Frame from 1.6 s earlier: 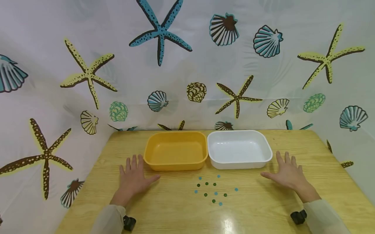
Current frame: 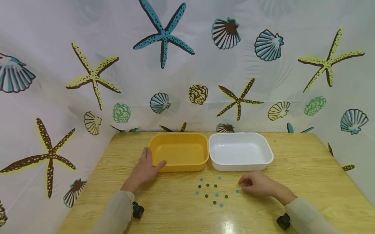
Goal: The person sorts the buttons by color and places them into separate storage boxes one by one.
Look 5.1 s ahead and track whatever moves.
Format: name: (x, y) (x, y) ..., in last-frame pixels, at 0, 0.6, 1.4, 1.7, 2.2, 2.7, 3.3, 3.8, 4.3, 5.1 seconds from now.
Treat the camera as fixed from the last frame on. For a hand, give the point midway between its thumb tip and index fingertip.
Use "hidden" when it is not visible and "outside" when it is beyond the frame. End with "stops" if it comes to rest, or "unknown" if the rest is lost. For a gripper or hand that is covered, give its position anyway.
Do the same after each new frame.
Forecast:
small blue button: (237, 191) (237, 191) (238, 191) (237, 191) (231, 183) (220, 171) (209, 157) (201, 152) (197, 148) (197, 145)
right hand: (225, 180) (222, 183) (222, 184) (222, 185) (217, 177) (207, 165) (197, 153) (188, 147) (186, 145) (185, 142)

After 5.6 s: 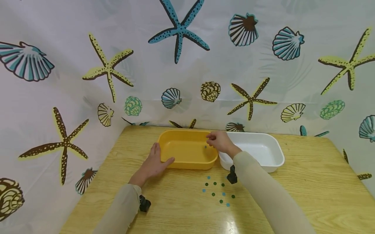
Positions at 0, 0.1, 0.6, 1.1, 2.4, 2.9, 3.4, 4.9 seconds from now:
small blue button: (228, 177) (228, 177) (228, 177) (228, 177) (228, 177) (231, 183) (231, 185) (229, 176)
right hand: (195, 137) (195, 137) (202, 143) (212, 155) (215, 172) (217, 176) (218, 177) (215, 168)

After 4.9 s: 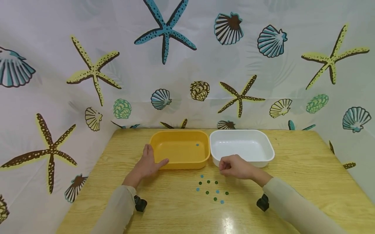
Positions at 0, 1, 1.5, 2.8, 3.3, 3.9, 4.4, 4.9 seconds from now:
small blue button: (221, 174) (209, 159) (206, 153) (201, 145) (200, 143) (199, 153) stops
right hand: (207, 166) (197, 154) (195, 149) (190, 142) (190, 140) (189, 139) (190, 141) (197, 150)

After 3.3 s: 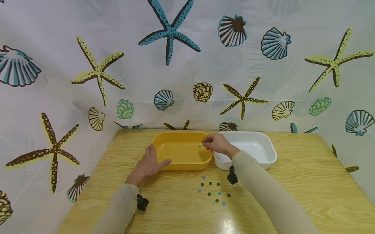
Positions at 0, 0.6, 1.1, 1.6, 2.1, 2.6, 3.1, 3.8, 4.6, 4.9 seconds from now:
small blue button: (203, 144) (202, 155) stops
right hand: (192, 141) (191, 140) (193, 142) (199, 151) (208, 171) (211, 186) (210, 191) stops

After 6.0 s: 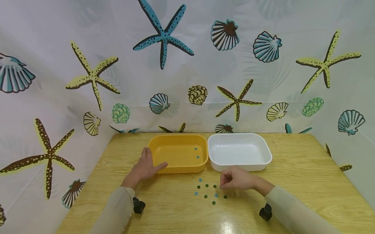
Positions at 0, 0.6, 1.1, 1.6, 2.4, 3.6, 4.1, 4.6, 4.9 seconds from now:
small blue button: (221, 189) (217, 178) (210, 165) (203, 157) (197, 152) (192, 152) (192, 159) stops
right hand: (208, 180) (204, 171) (198, 160) (191, 153) (185, 148) (182, 147) (183, 146) (192, 147) (197, 154)

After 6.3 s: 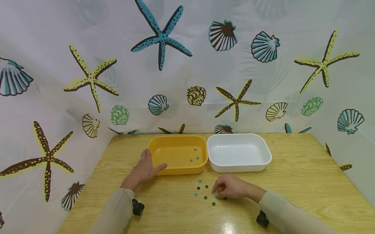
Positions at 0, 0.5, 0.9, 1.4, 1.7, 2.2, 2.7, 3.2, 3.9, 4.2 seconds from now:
small blue button: (216, 196) (216, 196) (216, 196) (215, 196) (216, 197) (216, 192) (214, 185) (209, 177) (202, 164) (201, 160)
right hand: (203, 186) (202, 188) (203, 189) (203, 188) (204, 188) (205, 184) (202, 178) (196, 169) (191, 160) (189, 156)

